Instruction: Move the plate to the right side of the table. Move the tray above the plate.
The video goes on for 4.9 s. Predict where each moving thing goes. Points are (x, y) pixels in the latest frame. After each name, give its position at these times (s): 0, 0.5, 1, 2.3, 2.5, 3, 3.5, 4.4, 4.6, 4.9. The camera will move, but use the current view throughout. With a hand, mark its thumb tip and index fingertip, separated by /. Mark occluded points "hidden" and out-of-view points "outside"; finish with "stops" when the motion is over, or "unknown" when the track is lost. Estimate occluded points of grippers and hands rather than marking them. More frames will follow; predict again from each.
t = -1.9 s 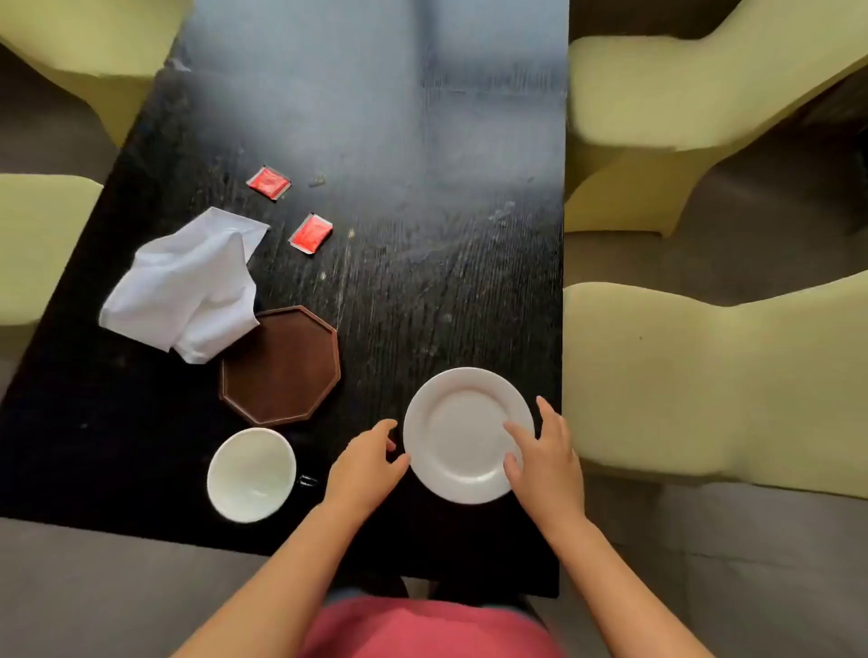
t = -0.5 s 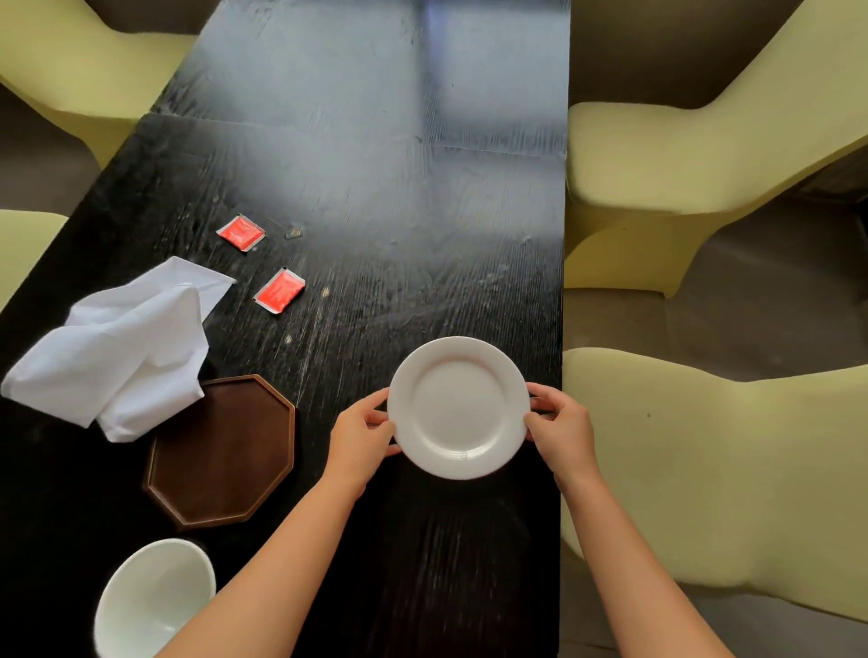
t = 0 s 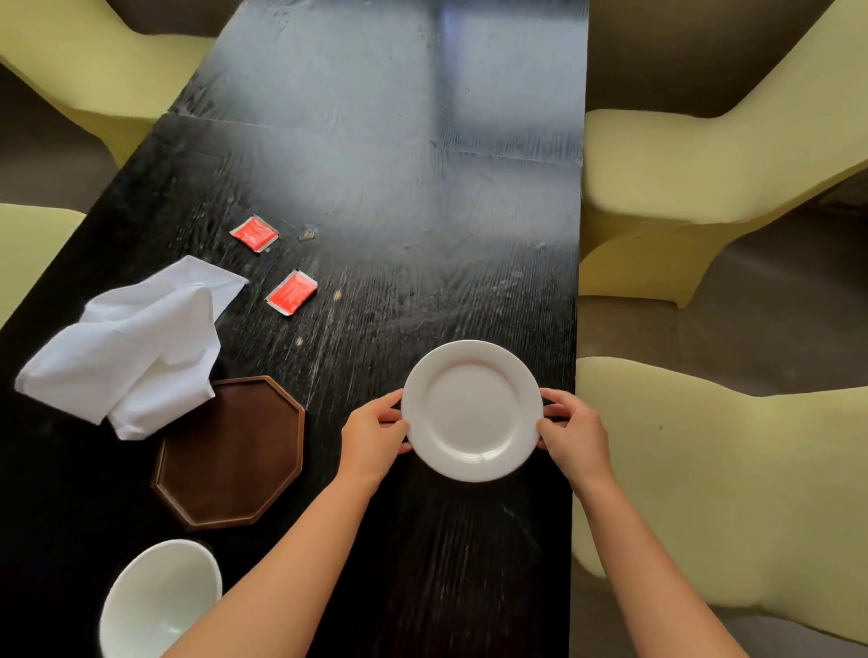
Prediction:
brown octagonal tray: (229, 452) (229, 452) (229, 452) (298, 413) (356, 374) (481, 264) (501, 264) stops
left hand: (408, 422)/(406, 384) (332, 426)/(335, 428) (126, 507)/(123, 464) (225, 427)/(224, 390) (284, 374)/(284, 342) (412, 257)/(419, 233) (438, 264)/(451, 235) (444, 264)/(441, 244) (430, 261)/(431, 254) (376, 279)/(368, 278)
right hand: (538, 421)/(529, 393) (450, 397)/(449, 364) (264, 442)/(252, 390) (381, 400)/(364, 372) (439, 373)/(424, 344) (551, 292)/(543, 265) (557, 292)/(555, 275) (559, 287)/(555, 279) (551, 285)/(551, 273) (463, 298)/(470, 283)

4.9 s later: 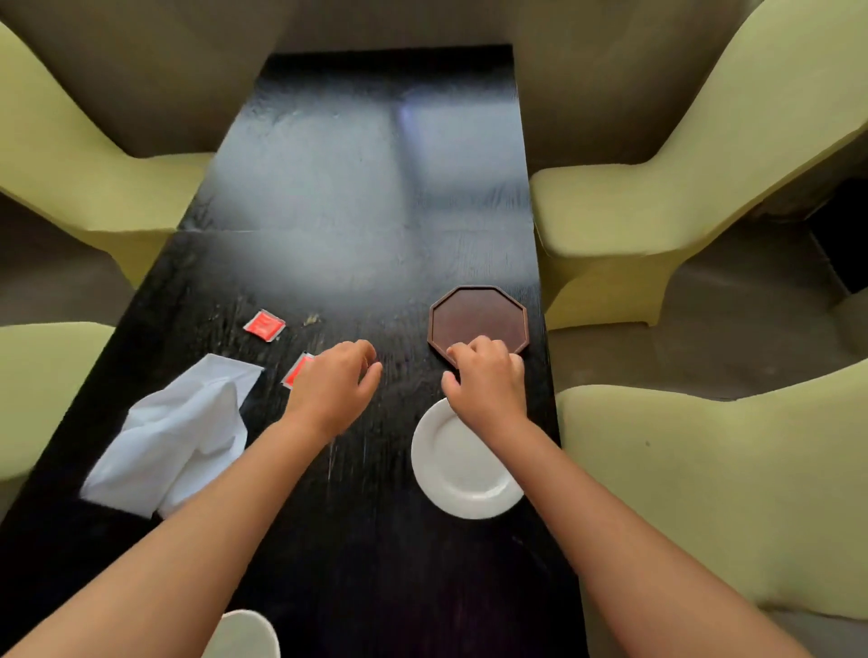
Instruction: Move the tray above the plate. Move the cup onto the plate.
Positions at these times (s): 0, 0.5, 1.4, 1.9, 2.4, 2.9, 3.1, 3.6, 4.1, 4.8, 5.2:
black and white cup: (244, 638) (244, 638) outside (242, 620) (348, 557) (463, 462) (472, 449) stops
left hand: (378, 360)/(370, 359) (179, 584)/(175, 541) outside/(203, 655) (186, 641)/(197, 607) (303, 576)/(304, 532) (427, 462)/(434, 433) (441, 446)/(449, 419) (445, 437)/(454, 410) (444, 438)/(450, 411) (416, 436)/(417, 426) (224, 478)/(215, 477)
right hand: (448, 365)/(452, 351) (237, 584)/(260, 517) outside outside/(270, 632) (353, 609)/(404, 546) (477, 501)/(503, 466) (483, 483)/(510, 452) (476, 478)/(506, 453) (477, 480)/(508, 452) (480, 473)/(491, 448) (289, 489)/(311, 457)

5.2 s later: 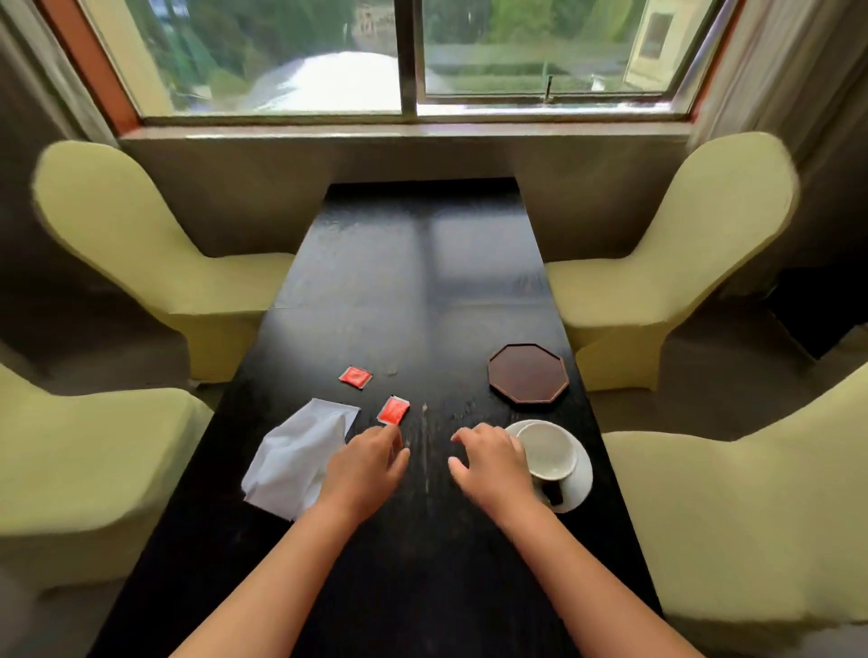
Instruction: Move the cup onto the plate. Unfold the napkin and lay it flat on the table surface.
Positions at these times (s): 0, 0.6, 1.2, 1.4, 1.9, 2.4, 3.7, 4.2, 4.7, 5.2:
white cloth napkin: (298, 457) (298, 457) (307, 460) (301, 459) (288, 461) (288, 421) (284, 318) (315, 484) (339, 528) (337, 556)
left hand: (407, 444)/(396, 447) (220, 507)/(218, 488) (271, 478)/(258, 467) (257, 476)/(251, 488) (245, 426)/(251, 424) (201, 378)/(205, 374) (85, 269)/(95, 268) (166, 592)/(174, 586) outside outside
right hand: (450, 452)/(455, 436) (304, 497)/(307, 466) (347, 474)/(352, 456) (334, 473)/(338, 442) (263, 418)/(268, 417) (296, 337)/(312, 342) (442, 220)/(443, 229) (450, 571)/(443, 573) outside outside

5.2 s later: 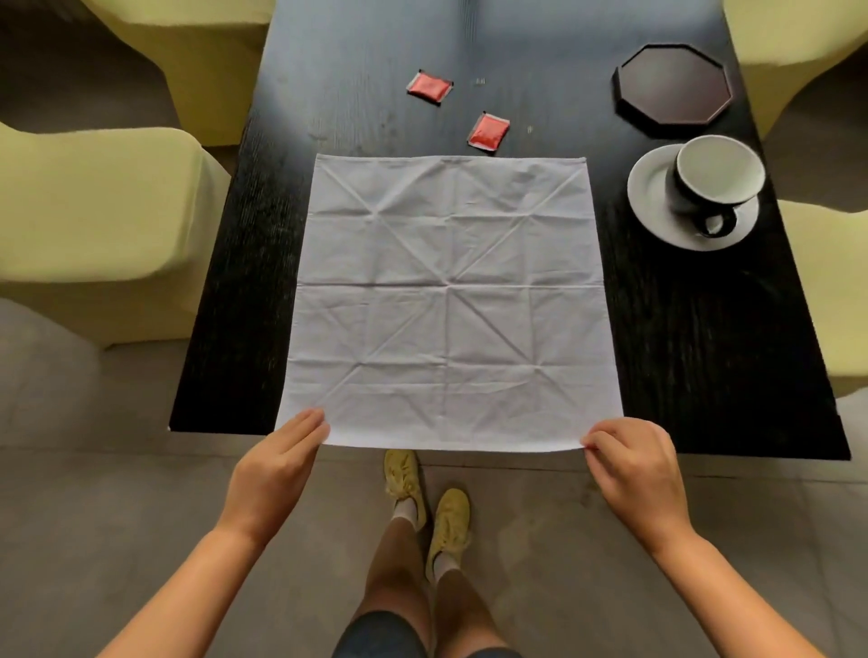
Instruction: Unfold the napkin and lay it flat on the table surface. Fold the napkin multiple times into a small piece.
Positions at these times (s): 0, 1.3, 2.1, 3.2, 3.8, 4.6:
left hand: (317, 445)/(323, 427) (451, 342)/(448, 303) (446, 237)/(450, 202) (367, 334)/(356, 293) (315, 435)/(334, 413) (288, 392)/(291, 381)
right hand: (591, 448)/(592, 448) (460, 339)/(463, 307) (462, 237)/(464, 199) (522, 330)/(527, 288) (579, 439)/(569, 417) (631, 385)/(628, 387)

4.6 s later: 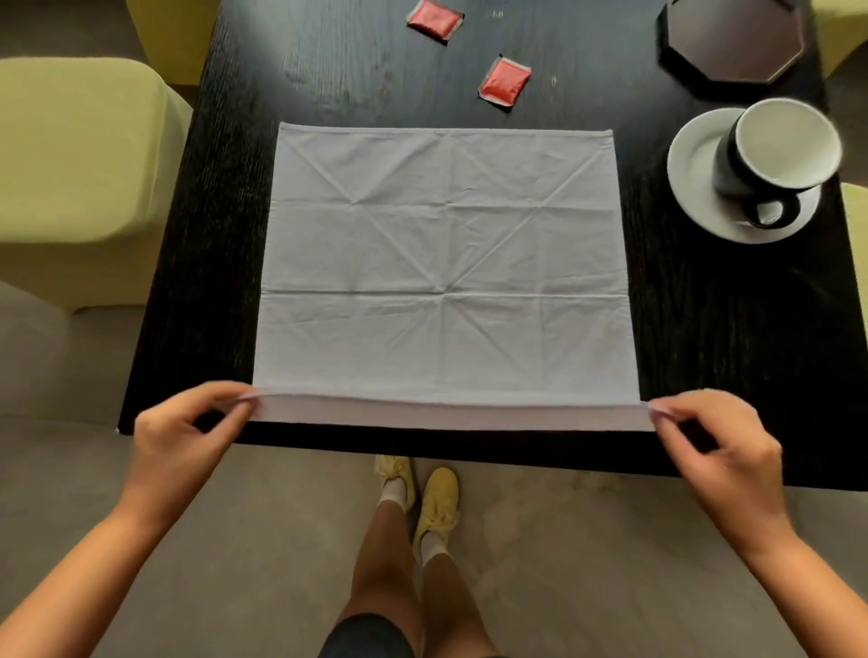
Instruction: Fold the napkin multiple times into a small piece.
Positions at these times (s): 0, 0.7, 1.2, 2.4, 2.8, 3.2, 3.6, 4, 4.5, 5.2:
white cloth napkin: (443, 290) (444, 242) (444, 231) (458, 307) stops
left hand: (254, 400)/(257, 389) (276, 138)/(276, 138) (295, 115)/(290, 115) (264, 360)/(255, 365) (464, 334)/(466, 284) (401, 345)/(385, 286) (362, 304)/(328, 250) (435, 264)/(431, 219) (373, 251)/(338, 200) (500, 299)/(493, 250)
right hand: (659, 408)/(654, 409) (619, 158)/(616, 156) (614, 123)/(616, 123) (649, 389)/(655, 392) (469, 330)/(479, 281) (561, 342)/(588, 291) (562, 316)/(597, 268) (501, 264)/(515, 212) (621, 270)/(662, 235) (645, 369)/(647, 371)

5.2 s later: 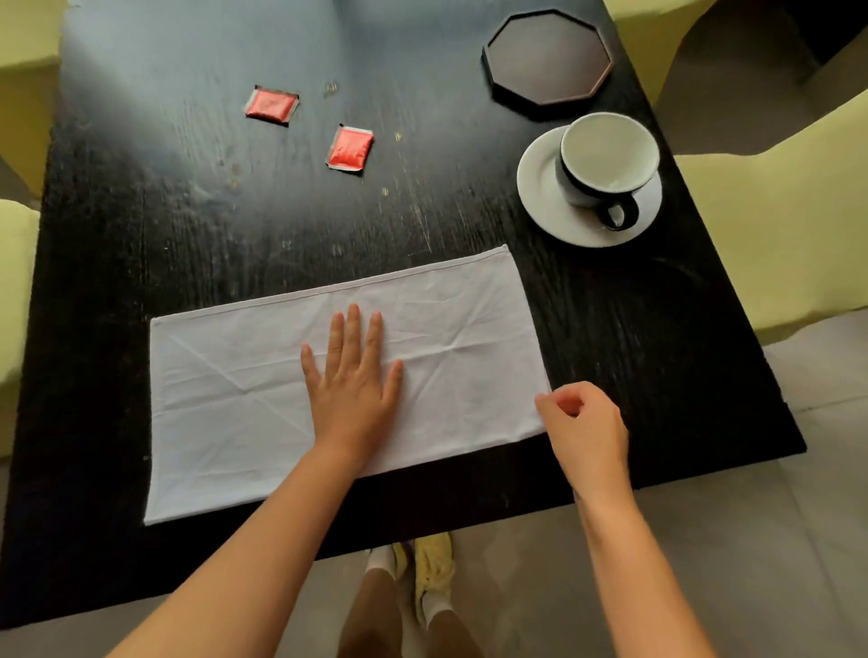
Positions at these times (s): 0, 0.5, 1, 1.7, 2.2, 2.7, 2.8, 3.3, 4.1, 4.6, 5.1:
white cloth napkin: (346, 381) (322, 383) (285, 376) (257, 394) (250, 397) (250, 397) (250, 397) (250, 397) (250, 397) (247, 398) (227, 422)
left hand: (393, 359)/(373, 312) (406, 295)/(407, 298) (268, 291)/(276, 292) (155, 353)/(164, 352) (136, 350)/(106, 306) (247, 363)/(246, 323) (236, 369)/(233, 321) (254, 426)/(248, 369) (171, 522)/(167, 466) (157, 507)/(163, 505) (114, 531)/(133, 520)
right hand: (543, 395)/(545, 397) (463, 375)/(460, 368) (252, 420)/(247, 393) (141, 488)/(133, 468) (175, 437)/(188, 398) (265, 341)/(270, 288) (282, 335)/(295, 279) (274, 433)/(283, 376) (348, 480)/(336, 419) (354, 459)/(354, 464) (340, 462)/(339, 460)

